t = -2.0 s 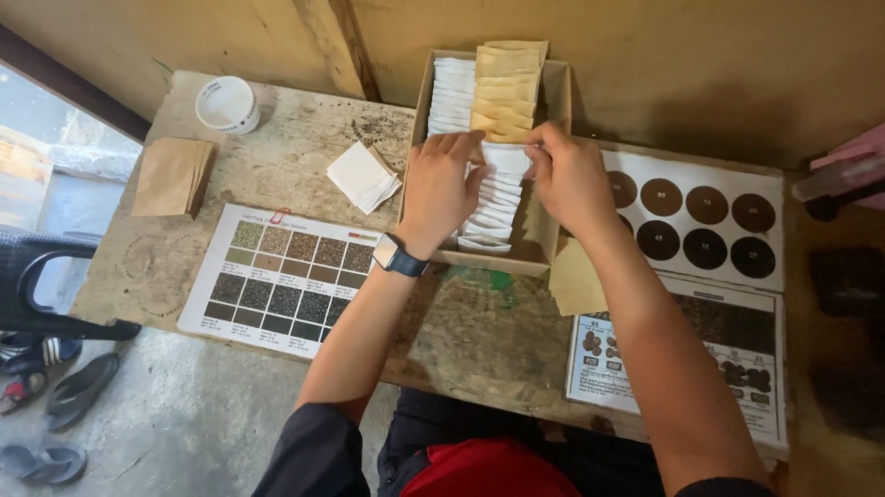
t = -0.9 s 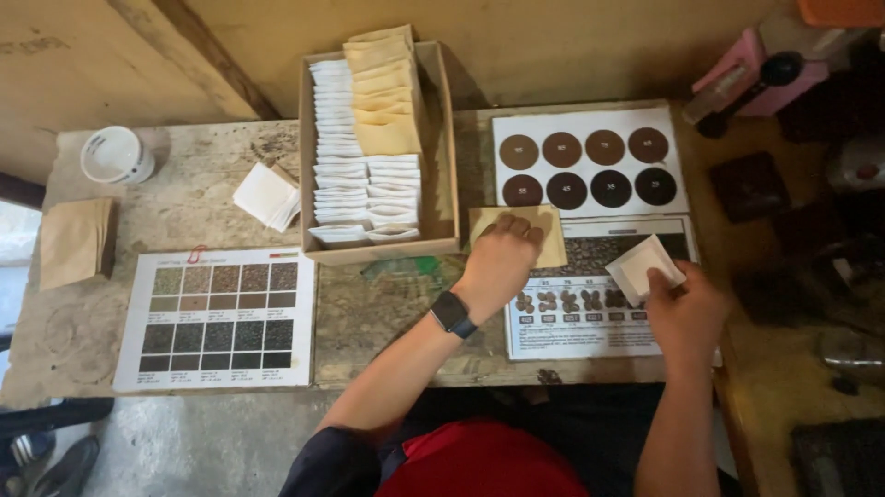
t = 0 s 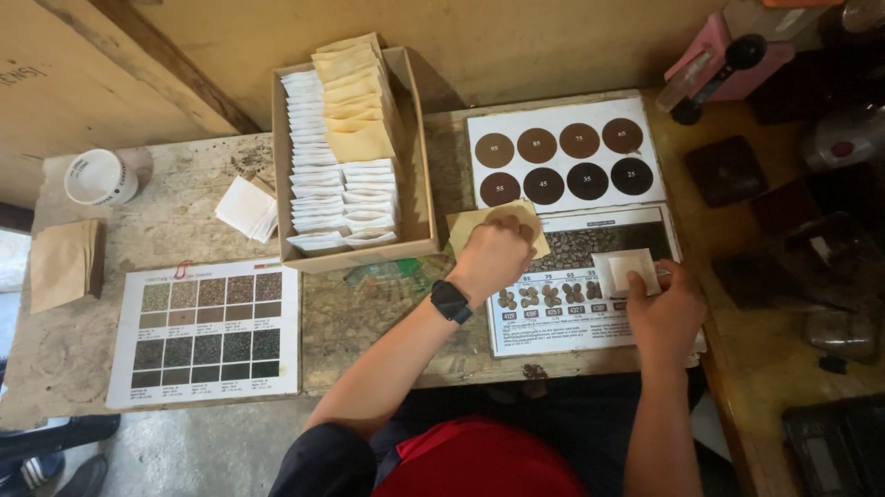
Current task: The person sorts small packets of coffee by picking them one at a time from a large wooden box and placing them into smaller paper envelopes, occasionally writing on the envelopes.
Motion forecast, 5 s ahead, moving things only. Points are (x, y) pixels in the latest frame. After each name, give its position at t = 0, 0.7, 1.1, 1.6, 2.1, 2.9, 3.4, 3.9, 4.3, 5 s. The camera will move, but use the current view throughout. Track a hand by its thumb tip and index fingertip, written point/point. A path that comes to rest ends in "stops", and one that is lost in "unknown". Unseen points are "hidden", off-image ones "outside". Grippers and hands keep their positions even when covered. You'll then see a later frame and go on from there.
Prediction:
brown paper envelope: (503, 229) (500, 228) (504, 229) (547, 260) (550, 270) (537, 289) (541, 285) (568, 311) (571, 317) (579, 315)
left hand: (525, 255)/(515, 243) (511, 243)/(513, 254) (509, 252)/(508, 261) (546, 295)/(547, 290) (588, 318)/(574, 308) (568, 316)/(566, 318) (583, 323)/(585, 323) (567, 321)/(577, 268) (568, 318)/(575, 277) (573, 308)/(582, 276)
right hand: (630, 276)/(661, 266) (640, 282)/(670, 272) (637, 287)/(665, 274) (575, 288)/(569, 278) (582, 320)/(570, 295) (589, 326)/(602, 315) (588, 321)/(585, 305) (571, 340)/(571, 313) (562, 336)/(567, 308) (570, 327)/(583, 293)

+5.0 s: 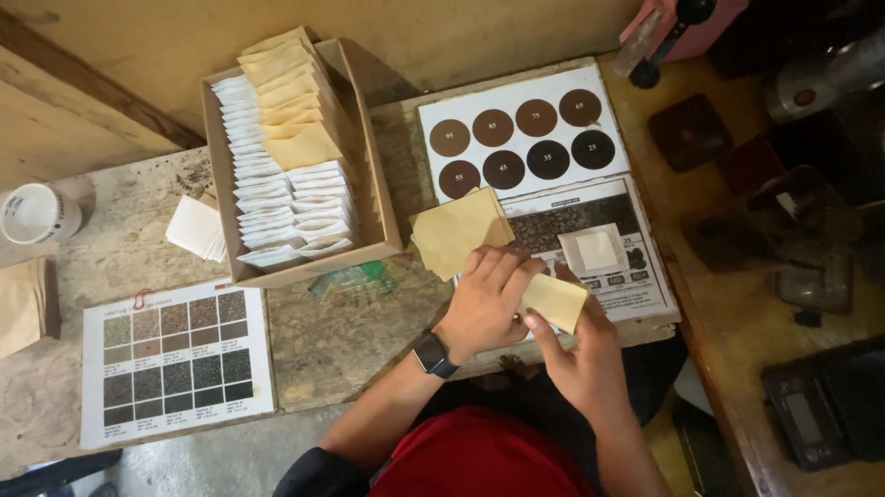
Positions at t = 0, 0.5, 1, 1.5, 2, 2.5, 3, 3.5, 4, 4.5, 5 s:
white coffee packet: (593, 251) (593, 250) (590, 247) (596, 273) (568, 300) (568, 298) (570, 295) (565, 290) (563, 292) (555, 289) (551, 289)
brown paper envelope: (552, 300) (525, 285) (517, 285) (512, 279) (516, 291) (518, 287) stops
left hand: (536, 298)/(541, 264) (514, 295)/(519, 251) (512, 297)/(508, 255) (519, 298)/(499, 255) (521, 304)/(504, 271) (517, 302)/(497, 277) (520, 301)/(498, 269) (522, 297)/(498, 267) (525, 298)/(499, 268) (530, 287)/(498, 269) (528, 295)/(499, 265)
right hand: (533, 319)/(544, 282) (606, 253)/(644, 246) (581, 249)/(610, 239) (587, 284)/(615, 283) (562, 308)/(546, 275) (554, 296)/(537, 284) (550, 285)/(547, 281) (547, 281)/(543, 270) (545, 288)/(542, 279) (528, 287)/(535, 283) (535, 281)/(532, 276)

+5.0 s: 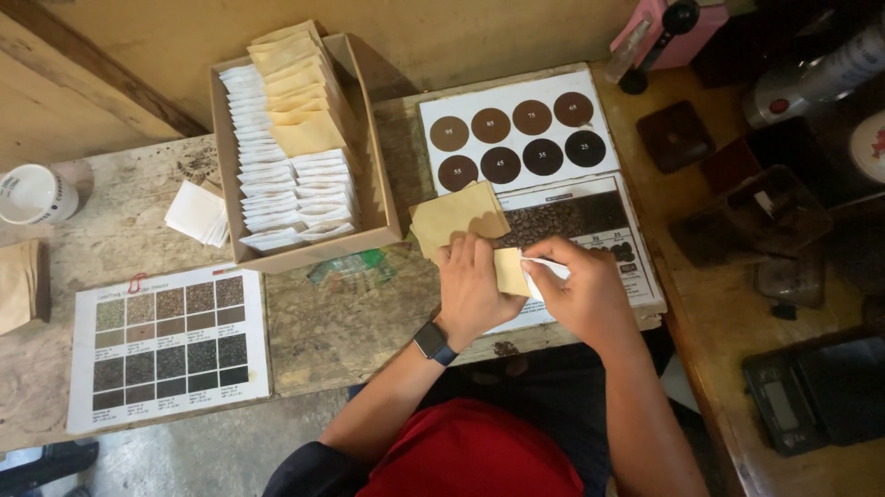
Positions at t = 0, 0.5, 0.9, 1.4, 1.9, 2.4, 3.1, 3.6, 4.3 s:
white coffee packet: (545, 272) (552, 269) (548, 271) (550, 265) (551, 267) (565, 263) (556, 262) (555, 263) hidden
brown paper envelope: (507, 272) (512, 271) (512, 271) (511, 271) (515, 269) (529, 268) (524, 226) (534, 247) (534, 281)
left hand: (522, 284)/(495, 253) (519, 282)/(497, 251) (523, 274)/(498, 253) (518, 277)/(499, 250) (528, 276)/(505, 250) (557, 299)/(525, 228) (539, 270)/(531, 277) (553, 282)/(546, 298) (549, 309)/(539, 309)
right hand: (531, 264)/(527, 259) (536, 258)/(524, 259) (534, 264)/(531, 259) (523, 264)/(537, 236) (530, 261)/(540, 251) (550, 262)/(557, 258) (558, 271)/(559, 271) (562, 275)/(561, 276) (581, 291)/(600, 328)

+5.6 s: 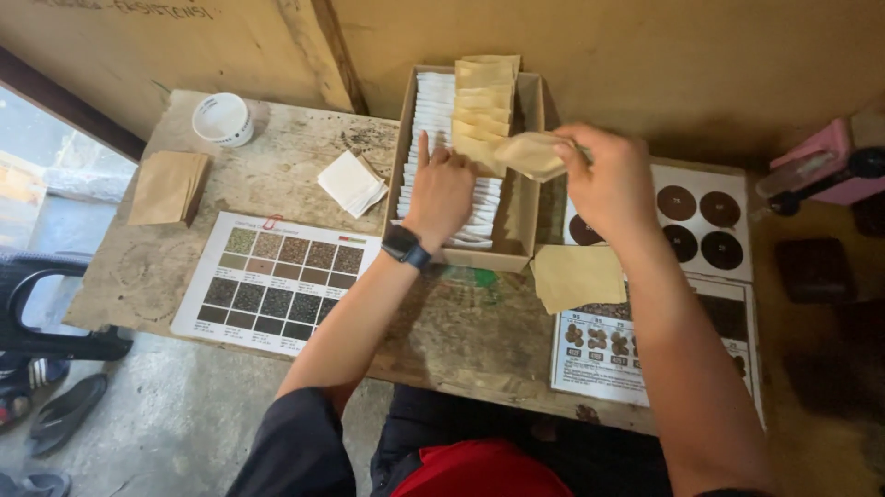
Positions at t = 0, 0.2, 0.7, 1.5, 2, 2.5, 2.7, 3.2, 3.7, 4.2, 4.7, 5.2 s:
brown paper envelope: (531, 155) (494, 161) (476, 155) stops
white coffee packet: hidden hidden hidden hidden (483, 180) (481, 170) (491, 160) (602, 180) (631, 217) (626, 286) (653, 348) (712, 348)
left hand: (462, 182)/(469, 174) (462, 189)/(466, 182) (457, 188)/(460, 188) (462, 185)/(459, 184) (467, 189)/(470, 171) (465, 178)/(468, 163) (478, 166)/(463, 134) (515, 181)/(515, 133) (511, 177)/(515, 116) (616, 305)/(622, 264) (630, 356)/(638, 333) (579, 302)/(580, 287)
right hand: (557, 144)/(553, 138) (512, 153)/(506, 146) (490, 173)/(477, 155) (515, 190)/(509, 182) (504, 178)/(503, 175) (498, 165)/(500, 165) (517, 148)/(517, 150) (657, 181)/(653, 184) (682, 229)/(675, 230) (676, 290)/(671, 291) (647, 358)/(657, 349) (694, 359)/(734, 356)

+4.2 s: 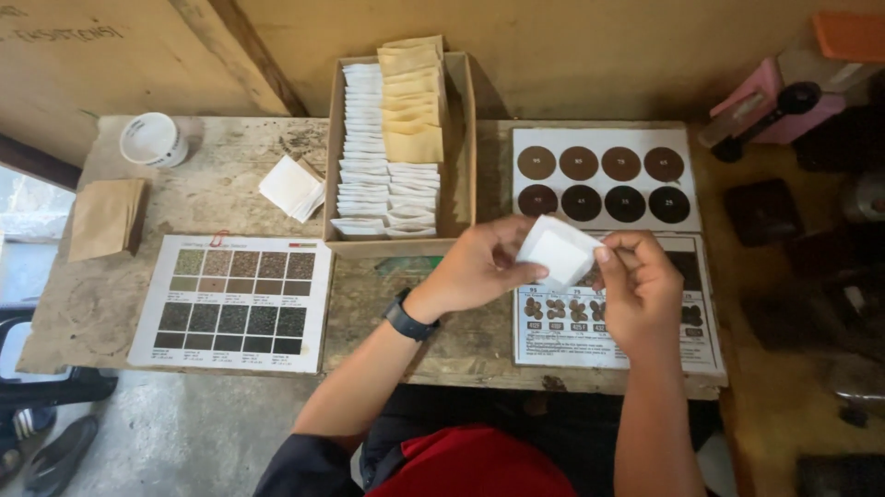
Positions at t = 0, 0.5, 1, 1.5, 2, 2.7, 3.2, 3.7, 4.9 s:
white coffee packet: (559, 253) (598, 310) (666, 302) stops
brown paper envelope: (522, 252) (522, 252) (535, 244) (536, 242) (532, 245) (566, 285) (581, 281) (599, 296) (588, 320)
left hand: (549, 273)/(551, 231) (577, 321)/(583, 297) (536, 274)/(535, 260) (539, 273)/(532, 264) (540, 256)/(535, 258) (596, 323)/(598, 324) (615, 320)/(602, 315) (628, 330)/(618, 330) (609, 350)/(607, 356)
right hand: (608, 249)/(605, 251) (596, 321)/(606, 310) (650, 315)/(688, 307) (653, 312)/(699, 302) (659, 312)/(707, 306) (607, 311)/(603, 300) (609, 331)/(603, 314) (616, 344)/(617, 327) (619, 375)/(614, 325)

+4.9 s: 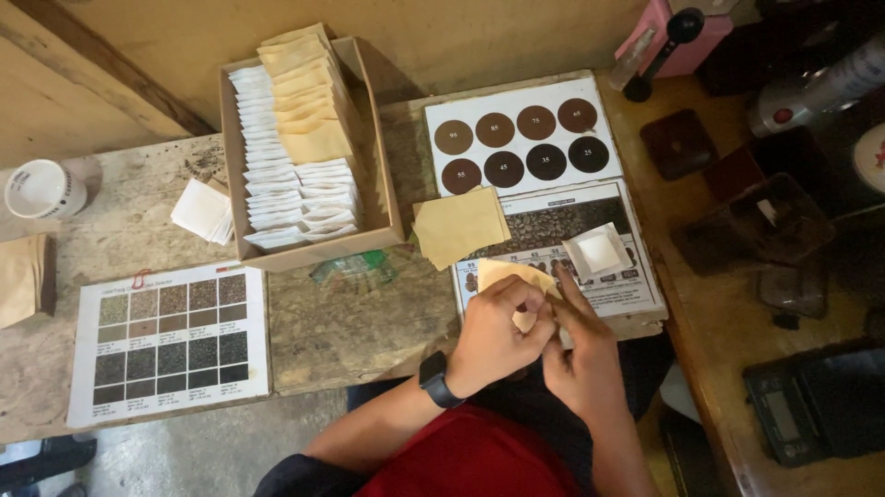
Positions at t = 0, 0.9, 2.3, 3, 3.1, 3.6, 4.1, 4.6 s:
white coffee packet: (597, 253) (597, 253) (597, 253) (598, 250) (599, 250) (597, 247) (588, 258) (568, 268)
brown paper envelope: (520, 284) (556, 296) (554, 301) (531, 284) (528, 283) (520, 267) (519, 261) (524, 269)
left hand: (538, 310)/(535, 317) (553, 316)/(551, 262) (554, 313)/(553, 270) (541, 295)/(532, 253) (541, 298)/(527, 253) (537, 279)/(515, 242) (528, 274)/(510, 238) (531, 280)/(513, 245)
right hand: (555, 332)/(542, 285) (548, 318)/(554, 285) (520, 325)/(547, 299) (597, 261)/(635, 254) (587, 261)/(636, 246) (579, 252)/(605, 254) (569, 270)/(595, 267) (559, 271)/(550, 243)

